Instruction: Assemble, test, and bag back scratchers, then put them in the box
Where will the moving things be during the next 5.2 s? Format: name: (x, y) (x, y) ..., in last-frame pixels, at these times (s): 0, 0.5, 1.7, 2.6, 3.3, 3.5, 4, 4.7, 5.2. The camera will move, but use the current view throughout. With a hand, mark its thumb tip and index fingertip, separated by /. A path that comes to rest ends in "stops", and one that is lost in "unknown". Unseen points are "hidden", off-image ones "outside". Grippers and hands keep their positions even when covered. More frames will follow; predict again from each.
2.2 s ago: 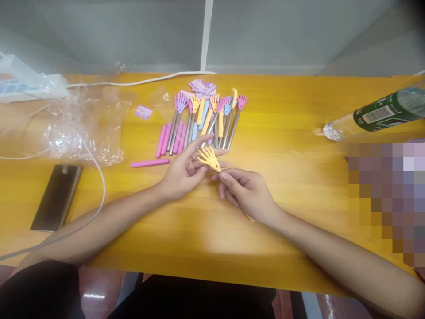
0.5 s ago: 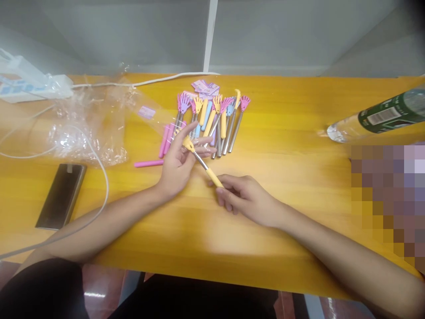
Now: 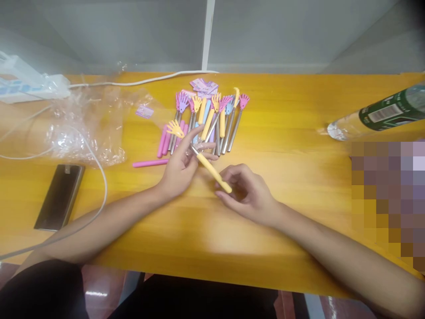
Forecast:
yellow back scratcher: (199, 156) (204, 148) (203, 149) (200, 133) (210, 140) (211, 140) (214, 140) (216, 138) (217, 132)
clear plastic sleeve bag: (173, 129) (194, 131) (199, 143) (198, 129) (210, 136) (211, 135) (213, 135) (214, 128) (216, 116)
left hand: (205, 156)/(204, 127) (217, 180)/(227, 144) (216, 193)/(239, 171) (213, 167)/(212, 161) (215, 167)/(217, 165) (212, 163)/(218, 167) (223, 188)/(224, 171) (216, 178)/(222, 171) (215, 177)/(223, 172)
right hand: (216, 192)/(225, 183) (218, 193)/(227, 189) (220, 189)/(220, 172) (216, 196)/(223, 175) (221, 190)/(221, 188) (223, 182)/(223, 182) (223, 177)/(229, 177) (223, 175)/(229, 176) (222, 174)/(234, 172)

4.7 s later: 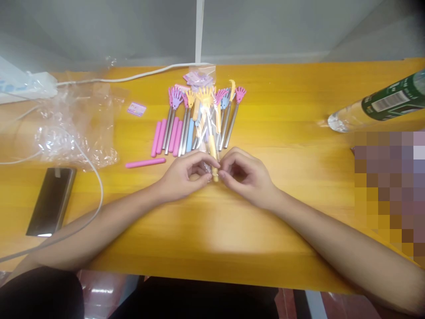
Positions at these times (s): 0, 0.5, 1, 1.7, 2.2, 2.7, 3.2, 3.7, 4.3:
yellow back scratcher: (211, 135) (211, 128) (211, 127) (222, 138) (209, 141) (213, 139) (221, 138) (217, 140) (191, 186)
clear plastic sleeve bag: (209, 124) (210, 112) (209, 110) (223, 131) (207, 129) (212, 124) (223, 121) (218, 125) (195, 179)
left hand: (212, 176)/(218, 170) (212, 176)/(219, 170) (215, 176)/(217, 172) (221, 177)/(213, 165) (220, 187)/(203, 179) (221, 192)/(201, 185) (222, 186)/(207, 182) (221, 187)/(205, 191) (210, 161)/(205, 165)
right hand: (219, 173)/(225, 175) (218, 172)/(230, 170) (215, 176)/(228, 181) (220, 178)/(223, 186) (217, 183)/(221, 188) (218, 187)/(222, 195) (221, 182)/(224, 192) (221, 182)/(227, 195) (240, 184)/(241, 196)

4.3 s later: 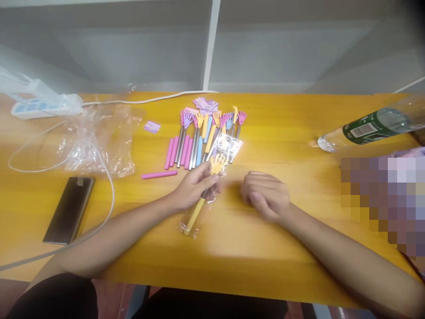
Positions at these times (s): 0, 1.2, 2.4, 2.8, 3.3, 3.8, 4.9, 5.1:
yellow back scratcher: (204, 196) (194, 207) (197, 210) (198, 212) (199, 214) (200, 216) (197, 225) (196, 220)
clear plastic sleeve bag: (207, 190) (195, 207) (199, 208) (201, 209) (203, 211) (203, 211) (201, 222) (199, 217)
purple label card: (152, 127) (151, 130) (263, 170) (258, 175) (258, 180) (259, 185) (256, 185) (265, 177)
left hand: (221, 174)/(215, 178) (218, 172)/(216, 191) (222, 180)/(217, 164) (222, 182)/(217, 165) (225, 187)/(222, 169) (226, 188)/(223, 171) (223, 204)/(231, 181) (222, 197)/(229, 178)
right hand: (249, 195)/(249, 206) (150, 136)/(151, 130) (262, 161)/(260, 158) (257, 164)/(253, 165) (255, 174)/(257, 175) (233, 184)/(239, 174) (236, 186)/(237, 188) (245, 180)/(249, 183)

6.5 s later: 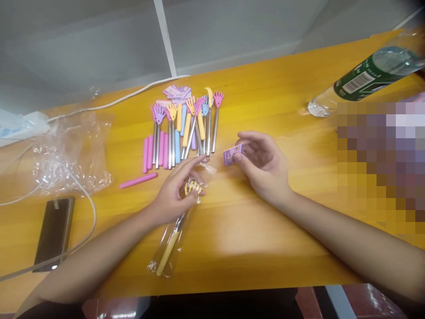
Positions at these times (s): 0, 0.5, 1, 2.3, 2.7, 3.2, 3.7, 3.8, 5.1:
yellow back scratcher: (177, 228) (177, 230) (178, 229) (183, 231) (184, 229) (183, 229) (183, 230) (183, 230) (211, 232)
clear plastic sleeve bag: (179, 222) (179, 223) (181, 223) (186, 224) (186, 223) (185, 223) (185, 224) (185, 223) (211, 225)
purple label card: (233, 155) (224, 162) (221, 164) (215, 172) (211, 170) (208, 171) (207, 175) (207, 175) (215, 168)
left hand: (201, 192)/(206, 158) (203, 194)/(209, 160) (205, 198)/(211, 159) (197, 196)/(214, 163) (196, 193)/(213, 158) (189, 191)/(209, 156) (188, 191)/(210, 158) (189, 191)/(211, 158) (205, 194)/(211, 179)
right hand: (235, 155)/(240, 137) (229, 162)/(236, 158) (226, 163)/(230, 158) (223, 168)/(216, 164) (221, 173)/(213, 162) (223, 176)/(211, 165) (221, 185)/(208, 168) (221, 187)/(207, 168) (226, 161)/(222, 161)

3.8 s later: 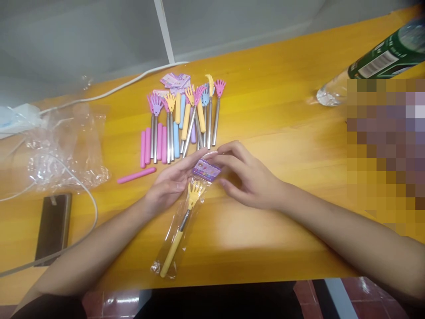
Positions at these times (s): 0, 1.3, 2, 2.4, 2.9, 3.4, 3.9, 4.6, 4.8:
yellow back scratcher: (182, 227) (211, 228) (207, 227) (207, 227) (208, 228) (208, 227) (210, 243) (220, 243) (221, 243)
clear plastic sleeve bag: (184, 220) (211, 221) (207, 220) (207, 221) (208, 221) (209, 221) (210, 236) (220, 236) (221, 237)
purple label card: (207, 170) (215, 163) (212, 163) (212, 164) (217, 164) (213, 163) (206, 177) (213, 178) (213, 177)
left hand: (188, 187)/(211, 152) (204, 190)/(211, 174) (206, 186)/(214, 159) (206, 186)/(215, 159) (205, 188)/(215, 160) (203, 181)/(203, 156) (208, 182)/(204, 181) (207, 185)/(211, 179) (210, 184)/(210, 180)
right hand: (222, 182)/(207, 163) (227, 155)/(223, 155) (225, 164)/(219, 164) (224, 169)/(219, 168) (225, 165)/(225, 157) (215, 169)/(226, 174) (213, 182)/(220, 186) (208, 182)/(221, 183) (208, 181)/(221, 185)

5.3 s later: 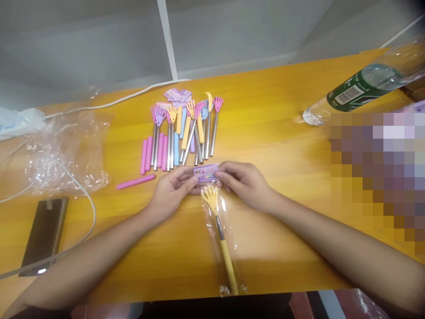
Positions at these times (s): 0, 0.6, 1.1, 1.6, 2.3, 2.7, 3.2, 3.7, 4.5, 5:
yellow back scratcher: (222, 237) (212, 194) (307, 169) outside stops
clear plastic sleeve bag: (220, 229) (212, 184) (309, 151) outside stops
purple label card: (207, 174) (211, 131) (324, 52) hidden hidden hidden hidden hidden hidden hidden
pink-headed metal back scratcher: (215, 126) (215, 126) (215, 126) (215, 126) (215, 126) (215, 126) (215, 126) (226, 127) (247, 108) (284, 138)
left hand: (202, 181)/(202, 174) (211, 204)/(207, 200) (204, 196)/(211, 198) (205, 196)/(209, 204) (200, 198)/(206, 202) (198, 199)/(206, 194) (197, 195)/(206, 194) (198, 195)/(207, 194) (186, 200)/(193, 200) (144, 185)/(147, 174)
right hand: (215, 172)/(220, 183) (213, 185)/(219, 184) (315, 154)/(285, 167) outside (232, 157)/(233, 164) (218, 163)/(222, 168) (222, 160)/(216, 148) (229, 148)/(237, 148) (236, 139)/(239, 141) (238, 140)/(238, 141)

